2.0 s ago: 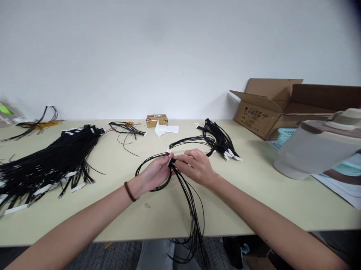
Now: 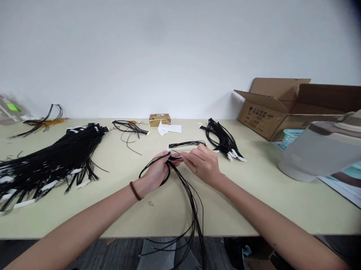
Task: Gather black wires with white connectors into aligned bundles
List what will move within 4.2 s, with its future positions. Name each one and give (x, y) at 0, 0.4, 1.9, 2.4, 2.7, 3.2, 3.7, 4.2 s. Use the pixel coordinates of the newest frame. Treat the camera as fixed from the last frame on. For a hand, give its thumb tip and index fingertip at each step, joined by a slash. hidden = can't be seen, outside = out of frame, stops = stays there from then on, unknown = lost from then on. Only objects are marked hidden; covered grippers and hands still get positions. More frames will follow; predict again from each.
left hand: (173, 153)/(174, 154) (174, 153)/(177, 157) (176, 155)/(177, 163) (171, 152)/(173, 154) stops
right hand: (184, 156)/(183, 156) (184, 156)/(185, 159) (184, 158)/(187, 163) (195, 143)/(198, 140) (203, 139)/(206, 135) (182, 160)/(178, 163) (182, 160)/(182, 164) (181, 160)/(178, 162)

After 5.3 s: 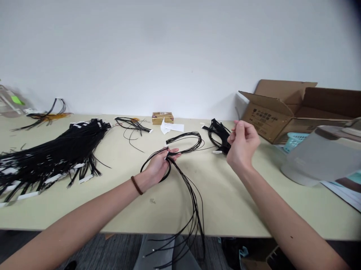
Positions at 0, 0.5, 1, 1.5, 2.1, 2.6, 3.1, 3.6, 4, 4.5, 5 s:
black wire bundle with white connectors: (170, 157) (175, 159) (176, 160) (177, 160) (176, 161) (176, 162) (178, 162) (174, 160) (174, 159) (169, 156) (169, 157)
left hand: (170, 152)/(170, 151) (176, 152)/(181, 153) (177, 152)/(183, 155) (178, 151)/(185, 156) (178, 152)/(185, 158) (179, 153)/(186, 158) (181, 154)/(186, 160) (175, 153)/(178, 154) (176, 154)/(177, 153) (173, 150)/(172, 152) (172, 147)/(177, 152)
right hand: (242, 121)/(235, 124) (191, 153)/(187, 153) (190, 152)/(188, 153) (191, 151)/(187, 153) (189, 152)/(187, 156) (187, 154)/(187, 156) (187, 154)/(187, 157) (181, 165)/(176, 166) (182, 162)/(176, 160) (225, 127)/(221, 128) (189, 153)/(188, 155)

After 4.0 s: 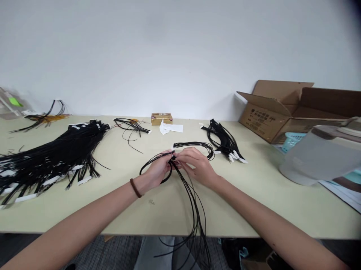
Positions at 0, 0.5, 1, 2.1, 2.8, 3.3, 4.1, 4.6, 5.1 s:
left hand: (175, 155)/(176, 155) (172, 151)/(171, 153) (171, 149)/(176, 153) (170, 148)/(176, 152) (171, 148)/(176, 152) (171, 148)/(177, 152) (170, 147)/(175, 151) (169, 147)/(175, 152) (173, 150)/(177, 157)
right hand: (181, 163)/(175, 162) (223, 128)/(220, 129) (188, 154)/(187, 157) (186, 157)/(187, 159) (186, 156)/(187, 159) (187, 156)/(187, 159) (187, 155)/(187, 158) (187, 154)/(187, 158) (185, 155)/(189, 161)

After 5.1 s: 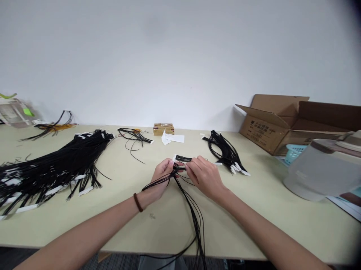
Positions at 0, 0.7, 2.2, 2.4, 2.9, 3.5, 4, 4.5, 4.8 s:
left hand: (175, 161)/(179, 169) (176, 161)/(179, 169) (179, 164)/(179, 173) (179, 165)/(178, 174) (180, 166)/(178, 175) (179, 163)/(178, 164) (175, 159)/(175, 161) (178, 162)/(179, 163) (180, 164)/(181, 164)
right hand: (187, 166)/(191, 173) (187, 167)/(190, 174) (186, 169)/(190, 175) (187, 169)/(190, 177) (186, 169)/(191, 178) (203, 153)/(205, 150) (192, 168)/(186, 166) (185, 172)/(182, 171) (185, 171)/(184, 173)

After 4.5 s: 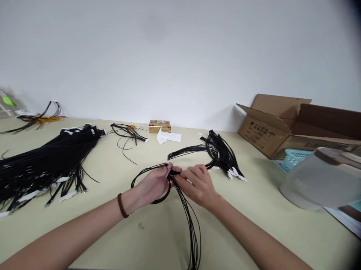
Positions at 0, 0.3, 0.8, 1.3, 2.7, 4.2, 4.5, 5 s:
left hand: (172, 167)/(173, 169) (174, 169)/(175, 170) (174, 171)/(174, 172) (176, 171)/(174, 174) (173, 170)/(174, 171) (171, 169)/(180, 173) stops
right hand: (179, 177)/(176, 177) (179, 176)/(177, 179) (180, 179)/(179, 183) (181, 180)/(180, 185) (181, 181)/(177, 181) (186, 172)/(182, 172) stops

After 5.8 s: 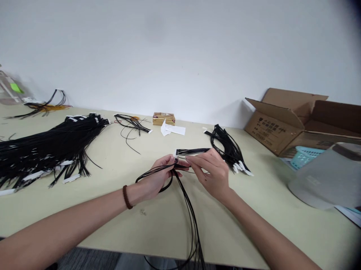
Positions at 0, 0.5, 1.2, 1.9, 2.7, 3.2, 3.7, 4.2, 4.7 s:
black wire bundle with white connectors: (175, 166) (175, 166) (176, 169) (177, 170) (174, 166) (165, 160) (165, 160) (168, 161) (168, 162)
left hand: (177, 157)/(185, 164) (178, 157)/(184, 165) (180, 159)/(183, 169) (182, 161)/(182, 171) (176, 159)/(178, 161) (169, 155)/(173, 154) (170, 152)/(174, 155) (171, 152)/(177, 157) (170, 153)/(177, 158)
right hand: (192, 161)/(186, 160) (189, 162)/(187, 162) (188, 162)/(186, 165) (187, 163)/(185, 166) (181, 174)/(176, 175) (207, 147)/(201, 151) (201, 153)/(199, 155) (191, 162)/(191, 164) (188, 164)/(190, 168)

